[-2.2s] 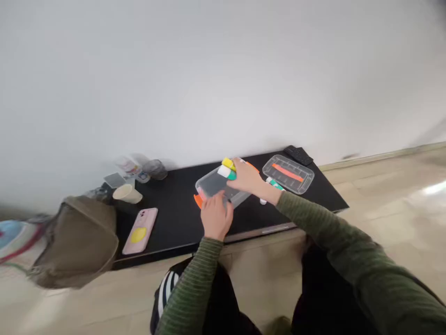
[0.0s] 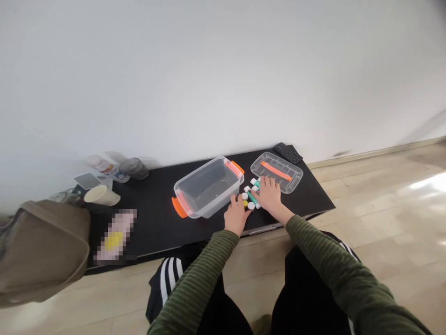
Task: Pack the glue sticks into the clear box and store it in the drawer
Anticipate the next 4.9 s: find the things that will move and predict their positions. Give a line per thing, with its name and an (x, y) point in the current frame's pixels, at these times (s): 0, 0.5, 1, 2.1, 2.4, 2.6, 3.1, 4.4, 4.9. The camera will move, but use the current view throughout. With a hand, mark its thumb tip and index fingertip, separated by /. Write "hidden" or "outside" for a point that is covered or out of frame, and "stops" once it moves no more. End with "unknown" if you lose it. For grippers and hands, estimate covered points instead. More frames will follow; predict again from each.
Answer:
yellow glue stick: hidden hidden (269, 186) (265, 183) (264, 183) (264, 184) (262, 186) (260, 198) (269, 185)
small yellow cap: (245, 203) (244, 203) (244, 203) (245, 201) (245, 201) (245, 202) (244, 193) (251, 195) (264, 182)
left hand: (249, 211)/(242, 197) (248, 212)/(242, 196) (217, 216)/(228, 242) (243, 205)/(246, 199) (244, 206)/(246, 202) (243, 205)/(245, 202) (244, 196)/(243, 194) (252, 199)/(250, 190) (250, 211)/(250, 208)
right hand: (252, 191)/(261, 177) (258, 192)/(257, 183) (266, 231)/(269, 240) (270, 186)/(269, 184) (269, 186)/(268, 184) (267, 186)/(268, 189) (265, 191)/(266, 190) (263, 204)/(257, 199) (272, 190)/(273, 188)

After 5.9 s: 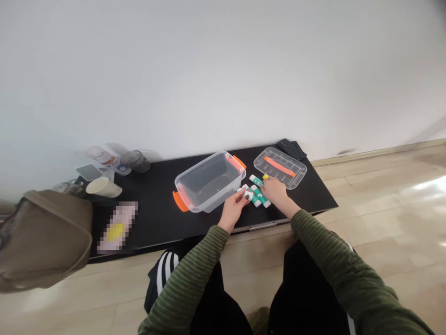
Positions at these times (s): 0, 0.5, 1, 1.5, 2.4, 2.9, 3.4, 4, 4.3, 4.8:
green and white glue stick: (259, 182) (260, 184) (261, 193) (261, 193) (267, 182) (271, 181) stops
small white cap: (248, 195) (242, 189) (245, 189) (245, 189) (255, 178) (264, 177) stops
left hand: (251, 197)/(250, 190) (237, 190)/(240, 187) (240, 189)/(241, 185) (244, 190)/(243, 186) (248, 193)/(244, 185) (241, 203)/(244, 199) (242, 203)/(244, 199) (241, 204)/(242, 200) (244, 198)/(242, 195) (243, 191)/(244, 191)
right hand: (262, 186)/(264, 186) (265, 191)/(265, 188) (263, 199)/(261, 195) (263, 197)/(258, 190) (271, 186)/(268, 183) (274, 185)/(277, 184) (264, 193)/(264, 194) (264, 198)/(266, 196) (267, 196)/(270, 194) (266, 204)/(262, 200)

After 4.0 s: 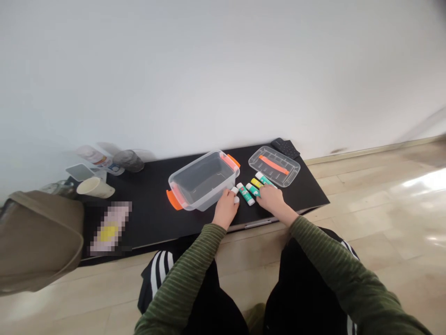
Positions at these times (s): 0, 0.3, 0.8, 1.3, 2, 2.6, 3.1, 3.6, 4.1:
small white cap: (235, 190) (235, 193) (239, 190) (240, 192) (249, 183) stops
left hand: (236, 202)/(237, 198) (239, 196)/(237, 193) (237, 189)/(238, 189) (240, 192)/(241, 190) (236, 195)/(240, 187) (237, 199)/(239, 194) (236, 196)/(237, 193) (229, 189)/(231, 194) (233, 190)/(231, 198)
right hand: (259, 196)/(261, 194) (261, 194)/(264, 192) (260, 202)/(256, 198) (260, 202)/(253, 196) (261, 192)/(262, 189) (254, 192)/(256, 188) (247, 199)/(250, 196) (249, 207)/(249, 202) (256, 204)/(251, 196)

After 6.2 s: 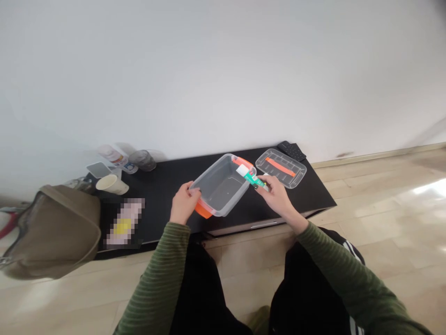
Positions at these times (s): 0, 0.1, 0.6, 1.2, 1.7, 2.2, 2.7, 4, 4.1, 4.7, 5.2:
clear plastic box with orange latches: (222, 185) (224, 187) (230, 193) (230, 193) (231, 192) (231, 193) (232, 193) (230, 193) (231, 194) (234, 193) (235, 194)
green and white glue stick: (273, 183) (273, 183) (273, 183) (273, 183) (272, 182) (269, 181) (276, 165) (230, 207) stops
green and white glue stick: (262, 190) (262, 190) (262, 190) (262, 190) (262, 190) (262, 190) (262, 190) (262, 190) (262, 190) (259, 189) (280, 159)
green and white glue stick: (252, 178) (238, 183) (217, 209) (222, 214) stops
small white cap: hidden hidden hidden hidden hidden (263, 175) (276, 154) (222, 199) stops
small white cap: (255, 183) (255, 183) (255, 183) (255, 183) (255, 183) (255, 183) (255, 183) (255, 183) (255, 183) (253, 183) (278, 148)
small white cap: (242, 170) (225, 176) (220, 190) (214, 206) stops
left hand: (199, 193)/(196, 185) (201, 197)/(198, 188) (207, 203)/(202, 193) (207, 201)/(203, 192) (207, 200)/(202, 191) (207, 201)/(203, 191) stops
right hand: (256, 187)/(254, 180) (244, 190)/(241, 182) (220, 214)/(220, 208) (220, 200)/(220, 201) (280, 184)/(278, 182) (273, 187)/(276, 186) (277, 174)/(276, 173) (238, 184)/(238, 185) (253, 170)/(250, 169) (258, 195)/(263, 189) (281, 166)/(284, 167)

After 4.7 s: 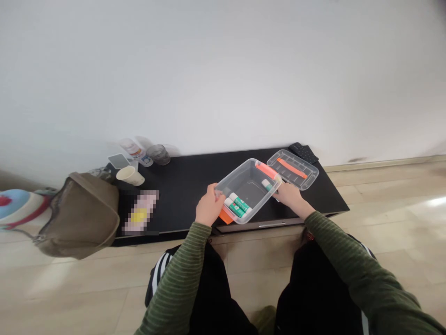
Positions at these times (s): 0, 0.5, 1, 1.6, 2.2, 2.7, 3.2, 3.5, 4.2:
clear plastic box with orange latches: (247, 191) (247, 191) (248, 191) (249, 192) (248, 192) (248, 192) (248, 192) (253, 194) (261, 195)
yellow glue stick: (284, 188) (284, 188) (284, 188) (284, 188) (284, 188) (288, 190) (295, 167) (268, 174) (265, 199)
green and white glue stick: (270, 188) (296, 159) (247, 192) (246, 198) (256, 199) stops
small yellow cap: hidden hidden hidden hidden hidden hidden (291, 160) (260, 167) (260, 193)
small white cap: (265, 182) (295, 148) (241, 188) (239, 191) (246, 192) stops
left hand: (221, 197)/(218, 186) (221, 196)/(218, 185) (220, 196)/(219, 184) (221, 196)/(220, 184) (222, 195)/(220, 183) (222, 195)/(220, 183) (222, 196)/(220, 184) (228, 194)/(228, 180) (233, 189)/(232, 176)
right hand: (269, 194)/(273, 189) (295, 166)/(298, 168) (249, 196)/(252, 191) (253, 193)/(250, 195) (293, 173)/(290, 173) (282, 187)/(284, 187) (293, 173)/(295, 172) (268, 181)/(268, 179) (265, 202)/(264, 198)

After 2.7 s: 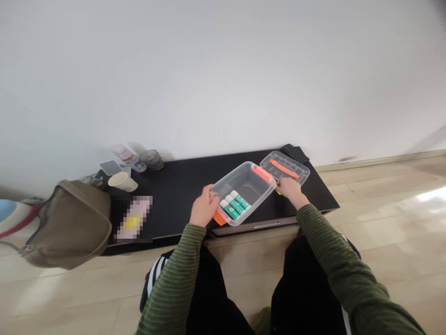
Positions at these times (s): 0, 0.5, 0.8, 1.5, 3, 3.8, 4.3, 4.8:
clear plastic box with orange latches: (242, 194) (242, 194) (247, 195) (255, 196) (254, 195) (255, 194) (257, 191) (260, 195)
clear lid with orange handle: (285, 169) (285, 169) (285, 169) (285, 169) (287, 168) (291, 158) (295, 149) (262, 186)
yellow glue stick: (279, 190) (285, 168) (256, 176) (257, 201) (273, 194) stops
small yellow cap: hidden (283, 161) (252, 169) (254, 195) (270, 189) (270, 189) (270, 189) hidden
left hand: (216, 198)/(214, 186) (216, 199)/(214, 186) (222, 196)/(222, 183) (227, 192)/(226, 178) (228, 189)/(227, 181) (229, 187)/(228, 182) (232, 178)/(230, 181) (228, 177)/(233, 182)
right hand: (276, 188)/(278, 187) (285, 173)/(287, 172) (261, 182)/(261, 180) (259, 203)/(258, 199) (304, 177)/(301, 177) (307, 169)/(306, 167) (339, 152)/(329, 155) (283, 158)/(281, 164)

